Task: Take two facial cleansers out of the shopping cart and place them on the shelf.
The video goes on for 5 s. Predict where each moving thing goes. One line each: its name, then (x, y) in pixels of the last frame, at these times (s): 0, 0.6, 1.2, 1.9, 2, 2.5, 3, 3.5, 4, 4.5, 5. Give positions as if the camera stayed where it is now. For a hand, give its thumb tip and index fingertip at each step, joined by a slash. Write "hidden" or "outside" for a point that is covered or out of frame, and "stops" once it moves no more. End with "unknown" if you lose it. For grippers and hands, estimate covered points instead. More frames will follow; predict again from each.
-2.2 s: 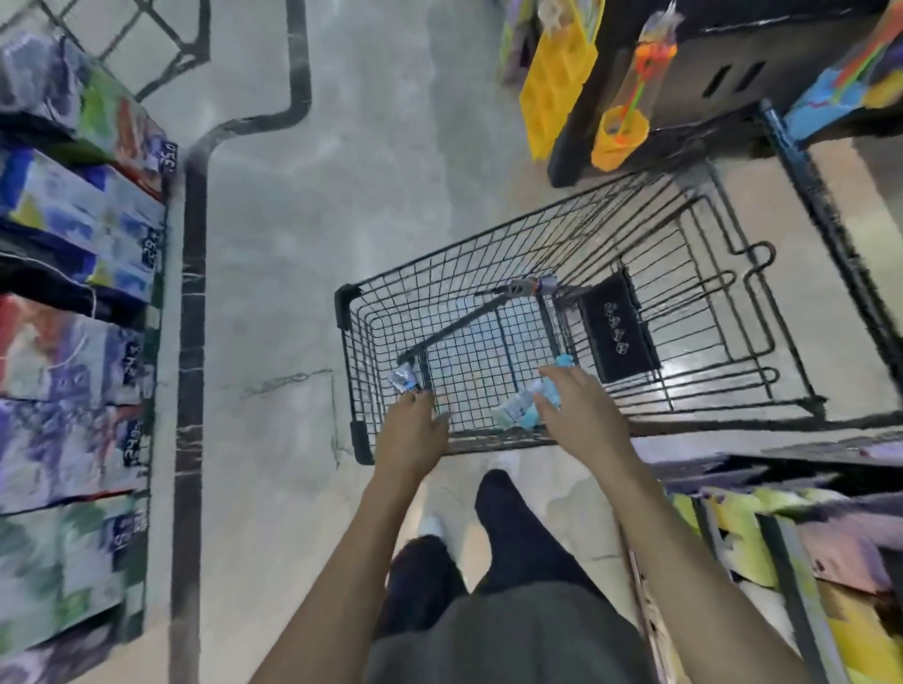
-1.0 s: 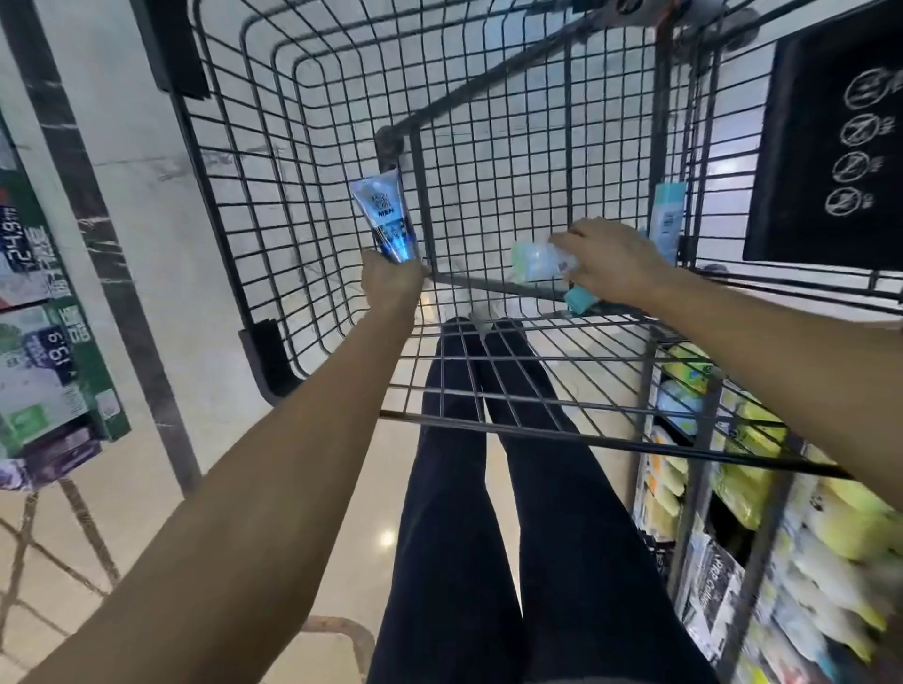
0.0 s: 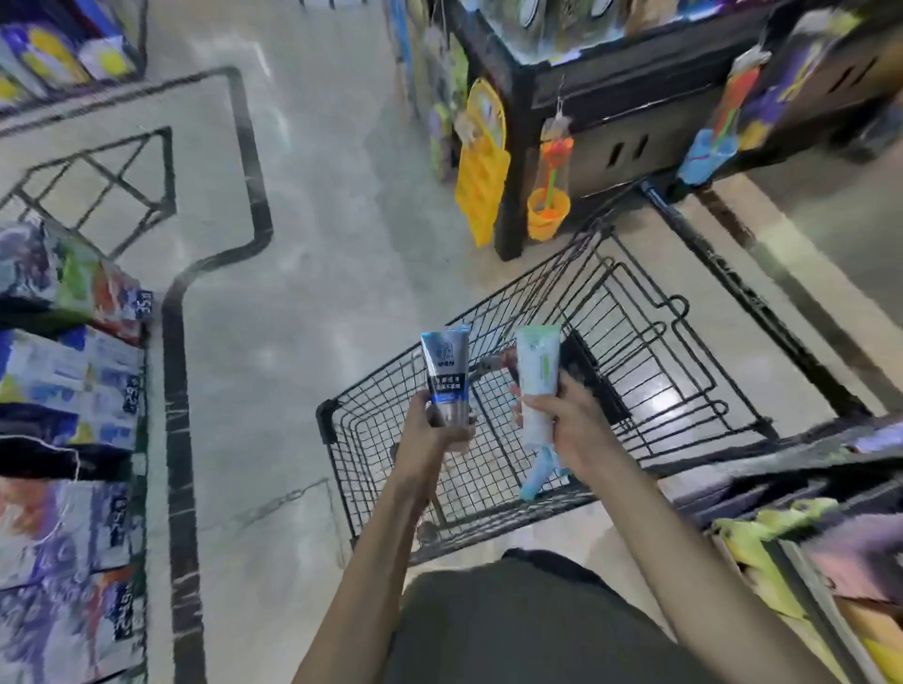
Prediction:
silver and blue men's cleanser tube: (447, 374) (590, 450) outside hidden hidden hidden hidden hidden outside outside outside
pale green cleanser tube: (538, 384) (703, 549) outside hidden hidden hidden hidden outside outside outside hidden
left hand: (473, 437)/(451, 390) (592, 530)/(578, 459) outside outside outside unknown
right hand: (522, 405)/(521, 374) (643, 543)/(692, 514) outside outside outside outside outside outside outside outside unknown

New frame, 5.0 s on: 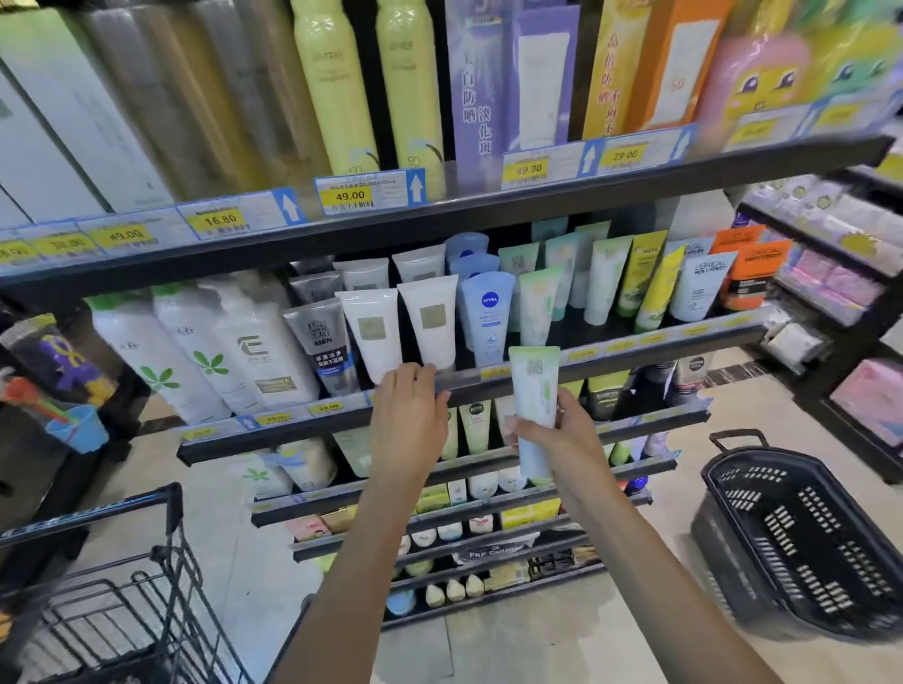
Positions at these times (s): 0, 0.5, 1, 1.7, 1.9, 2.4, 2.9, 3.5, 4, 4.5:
pale green cleanser tube: (535, 409) (620, 345) (631, 282) (620, 289) (620, 287) (623, 289) (625, 291) stops
left hand: (439, 396)/(428, 376) (468, 391)/(457, 373) (489, 383)/(480, 373) (490, 388)/(481, 367) (489, 387)/(480, 365) (489, 388)/(479, 365) (490, 388)/(480, 365) (491, 395)/(483, 365) (489, 404)/(483, 367) (362, 529)/(343, 501)
right hand: (504, 420)/(521, 393) (589, 350)/(613, 330) (598, 290)/(627, 275) (597, 309)/(623, 298) (599, 308)/(624, 296) (605, 309)/(627, 299) (603, 310)/(630, 300) (615, 332)/(634, 311) (619, 334)/(634, 314) (446, 489)/(446, 450)

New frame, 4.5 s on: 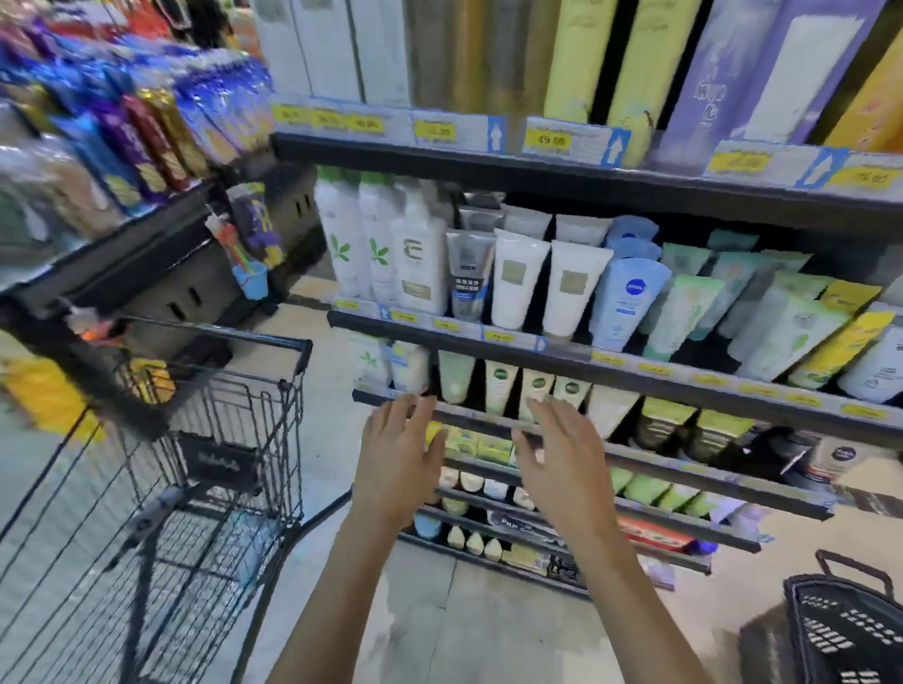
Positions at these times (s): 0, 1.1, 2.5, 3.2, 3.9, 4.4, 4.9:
white and teal cleanser tube: (251, 564) (251, 564) (246, 553) (85, 526) (60, 455) (214, 433) (431, 424)
white and teal cleanser tube: (260, 532) (260, 532) (251, 527) (174, 475) (197, 424) (335, 426) (532, 453)
left hand: (437, 430)/(430, 403) (62, 607)/(45, 606) (244, 573)/(236, 568) (88, 533)/(93, 527) (28, 464)/(73, 455) (210, 451)/(214, 427) (443, 464)/(435, 421)
right hand: (518, 433)/(530, 402) (118, 521)/(129, 504) (240, 531)/(240, 519) (155, 473)/(157, 461) (147, 415)/(159, 403) (297, 409)/(307, 396) (484, 458)/(515, 434)

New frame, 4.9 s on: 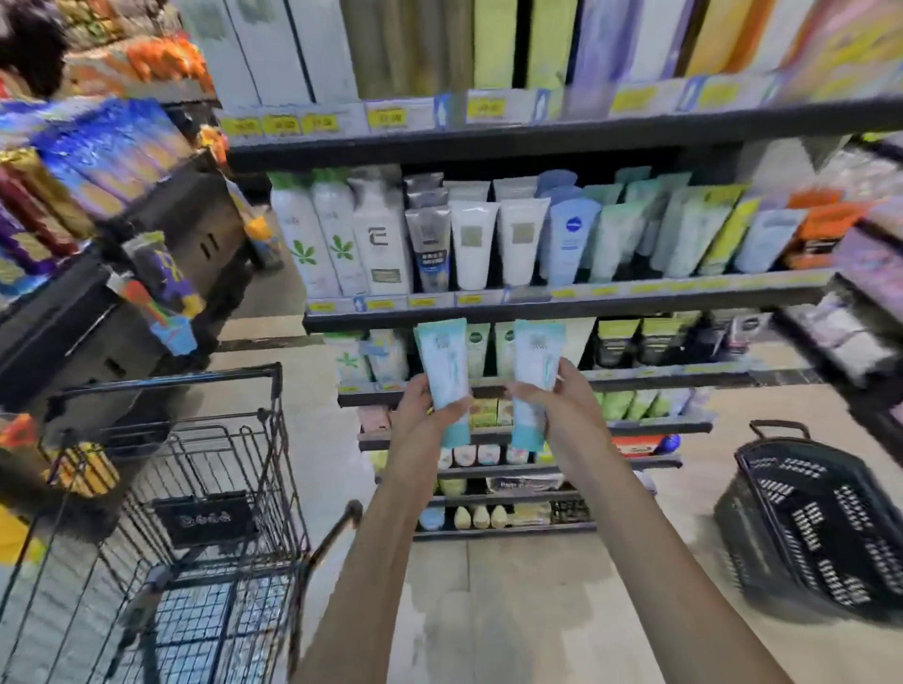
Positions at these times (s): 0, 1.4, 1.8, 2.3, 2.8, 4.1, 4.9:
white and teal cleanser tube: (446, 378) (693, 212) (688, 207) (690, 219) (687, 213) (696, 206) (685, 187)
white and teal cleanser tube: (535, 381) (759, 296) (769, 290) (766, 299) (764, 308) (756, 319) (712, 261)
left hand: (470, 403)/(451, 372) (688, 249)/(663, 227) (675, 243)/(645, 222) (665, 259)/(644, 245) (659, 253)/(638, 248) (648, 254)/(634, 252) (594, 296)/(587, 288)
right hand: (504, 386)/(522, 362) (724, 304)/(741, 281) (735, 301)/(744, 278) (733, 314)/(741, 286) (730, 322)/(740, 296) (725, 331)/(731, 306) (683, 266)/(699, 247)

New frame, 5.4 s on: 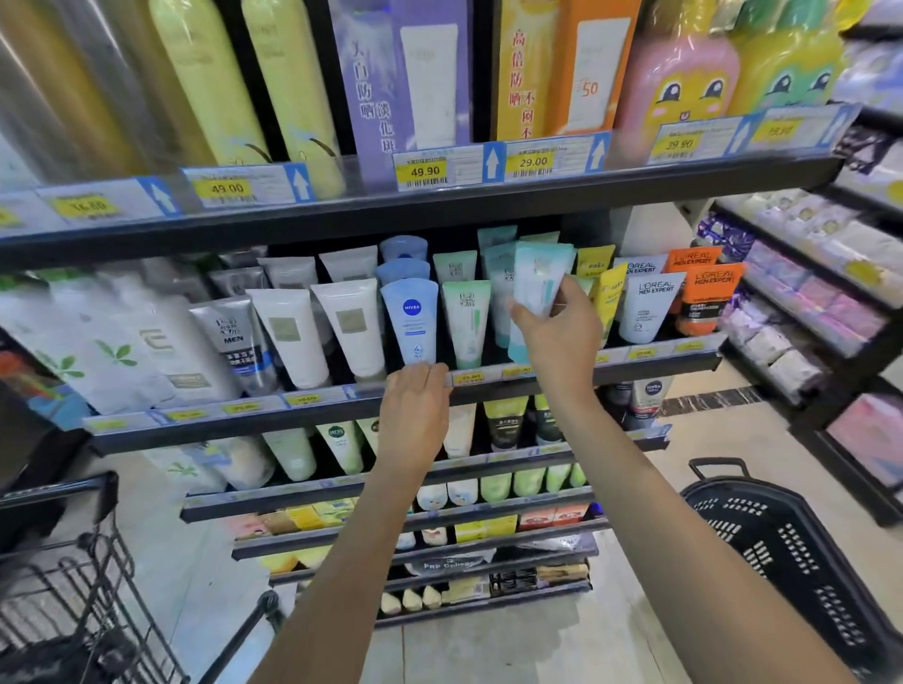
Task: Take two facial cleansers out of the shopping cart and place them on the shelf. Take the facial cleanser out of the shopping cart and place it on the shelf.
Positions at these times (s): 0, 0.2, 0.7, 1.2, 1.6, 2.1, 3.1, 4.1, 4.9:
white and teal cleanser tube: (535, 295) (524, 293) (518, 312) (511, 312) (512, 312) (513, 312) (513, 318) hidden hidden
left hand: (441, 386)/(440, 381) (439, 386)/(443, 385) (437, 388)/(441, 379) (436, 389)/(442, 377) (436, 387)/(442, 377) (436, 388)/(442, 374) (431, 406)/(436, 381) outside outside
right hand: (508, 298)/(531, 282) (500, 297)/(526, 280) (495, 320)/(532, 299) (493, 327)/(519, 313) (493, 325)/(522, 321) (495, 325)/(522, 323) (504, 379)/(513, 362) outside outside

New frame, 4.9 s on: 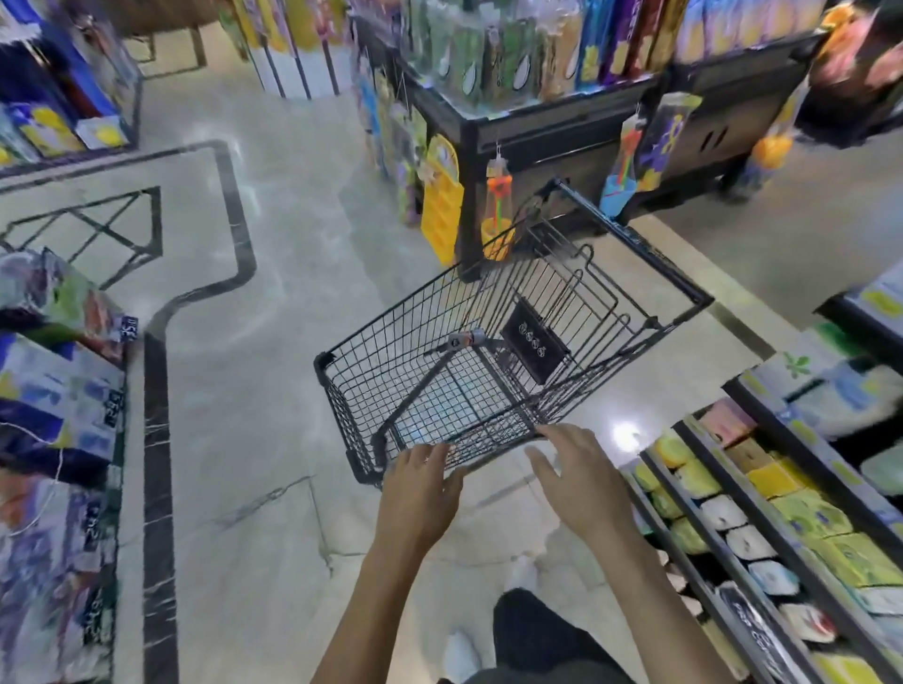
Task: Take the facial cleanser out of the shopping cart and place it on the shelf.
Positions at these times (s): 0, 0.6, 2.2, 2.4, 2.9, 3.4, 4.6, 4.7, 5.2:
Nivea Men tube with orange stripe: (463, 340) (463, 340) (466, 337) (465, 336) (463, 335) (468, 272) (697, 335) (747, 367) outside
left hand: (461, 464)/(446, 447) (481, 349)/(467, 341) (468, 329)/(468, 341) (467, 327)/(465, 337) (468, 324)/(465, 327) (484, 258)/(466, 265) (696, 376)/(715, 316) (748, 416)/(775, 353) outside
right hand: (534, 445)/(541, 424) (521, 307)/(527, 301) (532, 241)/(543, 228) (531, 240)/(542, 228) (527, 241)/(535, 227) (530, 237)/(536, 219) (726, 397)/(764, 381) (775, 441)/(823, 428) outside

